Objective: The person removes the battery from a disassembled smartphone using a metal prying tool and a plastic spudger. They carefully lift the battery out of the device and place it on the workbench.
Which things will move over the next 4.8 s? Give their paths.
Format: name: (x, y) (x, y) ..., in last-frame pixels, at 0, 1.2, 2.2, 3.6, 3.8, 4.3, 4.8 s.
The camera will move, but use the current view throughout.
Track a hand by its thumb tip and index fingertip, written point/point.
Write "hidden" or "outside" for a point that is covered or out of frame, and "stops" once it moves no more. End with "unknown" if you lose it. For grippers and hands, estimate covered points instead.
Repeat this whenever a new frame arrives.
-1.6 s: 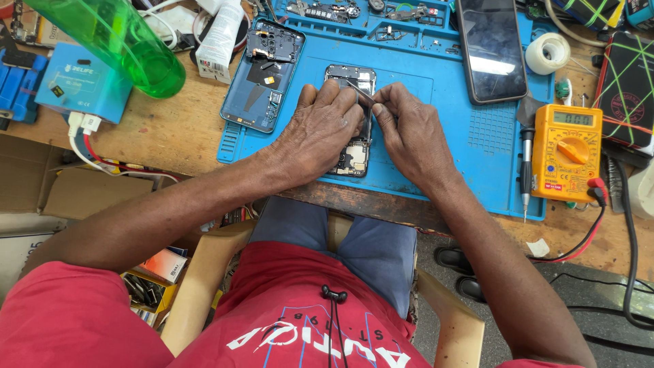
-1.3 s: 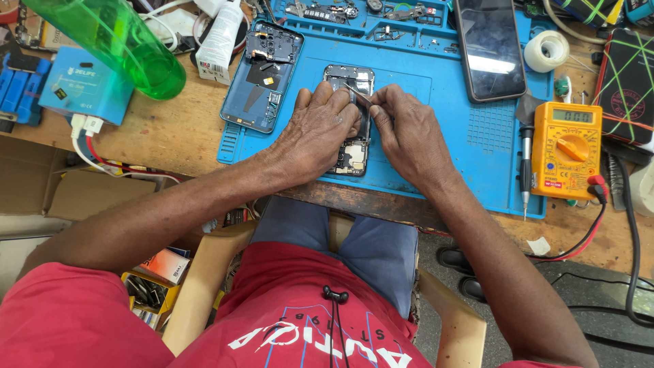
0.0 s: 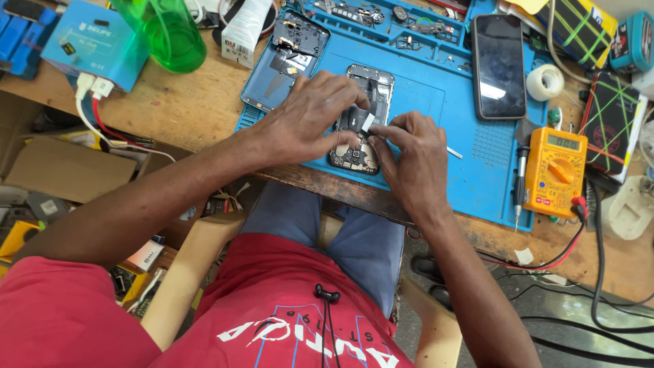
thin metal prying tool: (429, 140) (413, 137) stops
white stretchy adhesive strip: hidden (370, 145) (391, 153) (424, 170) (405, 153) (378, 137) (379, 159)
left hand: (356, 149)/(361, 106) (362, 175)/(381, 81) (376, 172)/(386, 83) (373, 170)/(385, 89) (374, 170)/(386, 86) (379, 166)/(389, 78) (376, 170)/(385, 82)
right hand: (371, 142)/(373, 129) (381, 153)/(386, 154) (391, 158)/(409, 169) (412, 201)/(410, 182) (406, 141)/(413, 119) (378, 135)/(380, 126) (413, 153)/(394, 163)

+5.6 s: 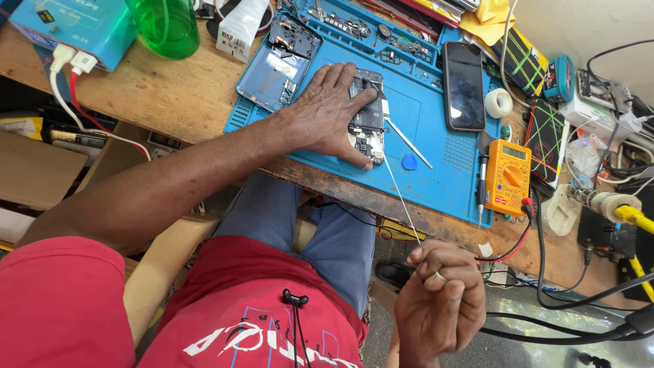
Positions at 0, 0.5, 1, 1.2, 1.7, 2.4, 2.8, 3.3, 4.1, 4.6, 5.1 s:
black phone battery: (369, 111) (369, 111) (369, 111) (369, 111) (369, 111) (369, 111) (369, 111) (377, 114) (377, 66) (63, 134) (162, 157)
white stretchy adhesive strip: (403, 201) (414, 213) (432, 195) (420, 225) (408, 250) (411, 158) (407, 153) (423, 257) (373, 247) (234, 201) hidden
left hand: (364, 172)/(371, 94) (360, 173)/(371, 93) (359, 173)/(368, 90) (360, 174)/(370, 88) (366, 172)/(373, 87) (374, 168)/(375, 88) (371, 133)/(373, 96) (361, 130)/(360, 96) (379, 48)/(375, 33) (9, 127)/(23, 137) (124, 155)/(113, 129)
right hand: (462, 287)/(431, 286) (496, 347)/(455, 329) (542, 330)/(492, 304) (458, 331)/(466, 343) (456, 294)/(450, 305) (416, 186)/(434, 180) (423, 178)/(427, 169) (426, 266)/(422, 262) (360, 257)/(371, 258) (248, 247)/(238, 211) (353, 149)/(400, 102)

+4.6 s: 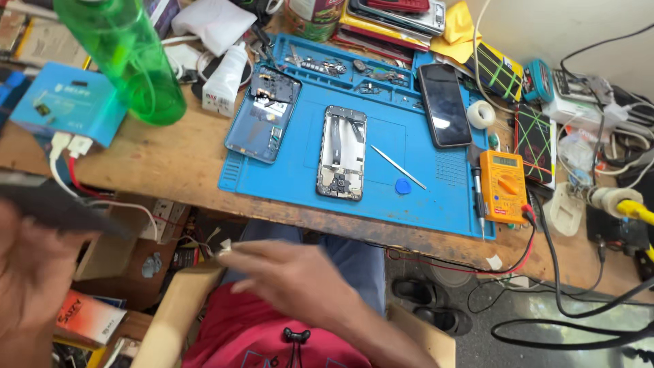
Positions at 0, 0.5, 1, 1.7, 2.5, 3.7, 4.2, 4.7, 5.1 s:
black phone battery: (59, 208) (150, 215) (147, 266) (257, 206) (327, 169) (343, 180) (331, 166) (346, 164) (348, 163)
opened smartphone chassis: (342, 153) (342, 153) (274, 45) (213, 59) stops
thin metal prying tool: (399, 167) (399, 167) (399, 167) (399, 167) (383, 166) (418, 164) stops
left hand: (10, 209)/(23, 217) (117, 218)/(105, 195) (160, 213)/(190, 237) (231, 175)/(281, 139) (313, 183)/(333, 166) (319, 188)/(344, 180) (324, 158)/(330, 153) (336, 157)/(346, 151) (338, 157)/(351, 154)
right hand: (244, 289)/(229, 256) (336, 175)/(372, 125) (298, 97)/(301, 26) (305, 197)/(302, 184) (401, 182)/(403, 178) (397, 187)/(396, 194) (410, 240)/(412, 225) (408, 196)/(408, 184) (372, 196)/(370, 185)

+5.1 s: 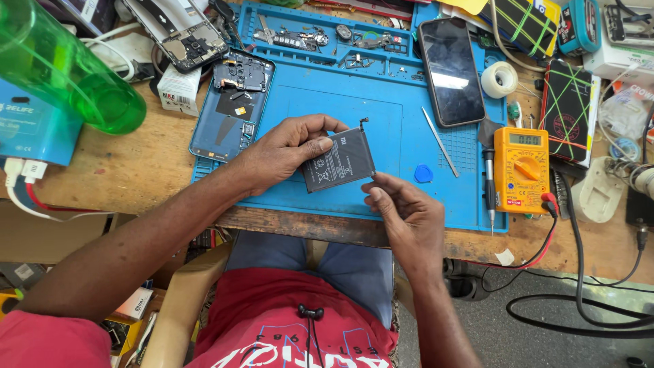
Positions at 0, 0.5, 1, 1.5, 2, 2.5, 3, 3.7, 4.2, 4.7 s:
black phone battery: (338, 159) (344, 166) (346, 172) (343, 160) (339, 166) (340, 169) (338, 167) (347, 146) stops
black smartphone: (452, 72) (452, 72) (452, 72) (452, 72) (452, 72) (452, 72) (452, 72) (452, 72) (452, 72) (518, 51)
left hand: (332, 143)/(350, 136) (346, 202)/(350, 141) (347, 206)/(361, 141) (349, 196)/(353, 125) (341, 197)/(351, 134) (344, 202)/(350, 141) (343, 198)/(346, 137) (347, 174)/(347, 119) (358, 177)/(358, 115) (361, 170)/(366, 104)
right hand: (374, 190)/(373, 174) (369, 190)/(365, 182) (365, 198)/(367, 186) (371, 193)/(369, 179) (371, 161)/(363, 164) (374, 165)/(365, 167) (368, 165)/(362, 160) (515, 183)/(531, 164) (485, 145)/(531, 110) (531, 75)/(536, 60)

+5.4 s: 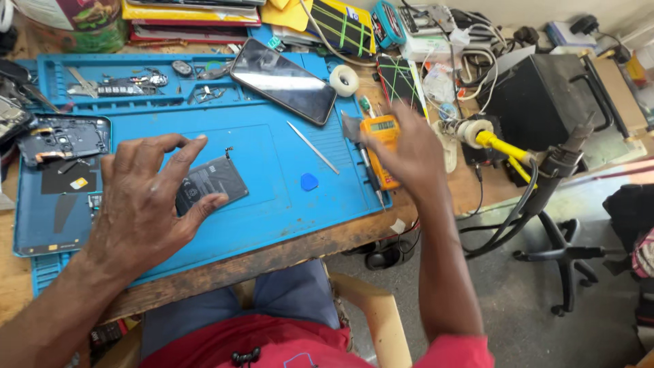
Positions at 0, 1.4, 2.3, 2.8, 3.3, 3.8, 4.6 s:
black phone battery: (212, 185) (212, 185) (200, 194) (202, 197) (206, 192) (207, 195) (207, 199)
small scalpel blade: hidden hidden (223, 197) (225, 178) (224, 181) (219, 183) (207, 171)
left hand: (221, 207)/(201, 144) (345, 101)/(334, 94) (215, 222)/(191, 161) (212, 197)/(199, 172) (206, 182)/(210, 165) (208, 185)/(210, 167) (208, 189)/(213, 169)
right hand: (357, 138)/(385, 111) (371, 143)/(388, 115) (255, 194)/(252, 187) (257, 189)/(254, 177) (256, 188)/(251, 176) (251, 192)/(245, 179) (245, 176)/(239, 167)

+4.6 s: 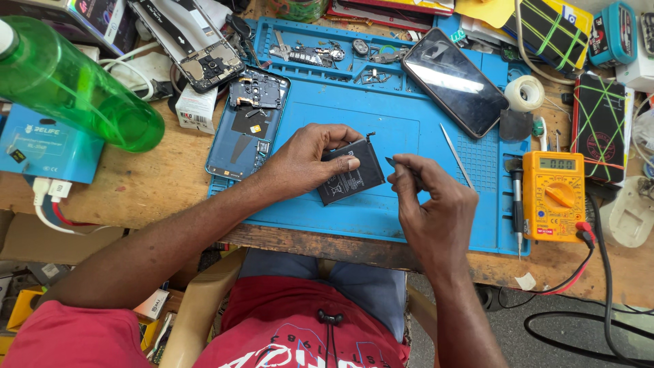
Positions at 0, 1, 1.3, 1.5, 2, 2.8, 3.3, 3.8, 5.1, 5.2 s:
black phone battery: (349, 172) (349, 173) (350, 172) (350, 172) (350, 169) (354, 188) stops
small scalpel blade: (391, 162) (378, 150) (378, 150) (378, 153) (385, 172) (416, 200) (435, 218) stops
left hand: (357, 165)/(366, 147) (358, 166)/(367, 149) (360, 166)/(367, 150) (359, 166)/(367, 149) (357, 162)/(365, 145) (362, 187)/(366, 163) unknown
right hand: (399, 168)/(396, 157) (384, 154)/(380, 142) (384, 156)/(381, 145) (385, 160)/(381, 148) (390, 173)/(386, 164) (407, 214)/(412, 200) outside (389, 362)/(376, 331) (378, 326)/(369, 297) (383, 328)/(373, 299)

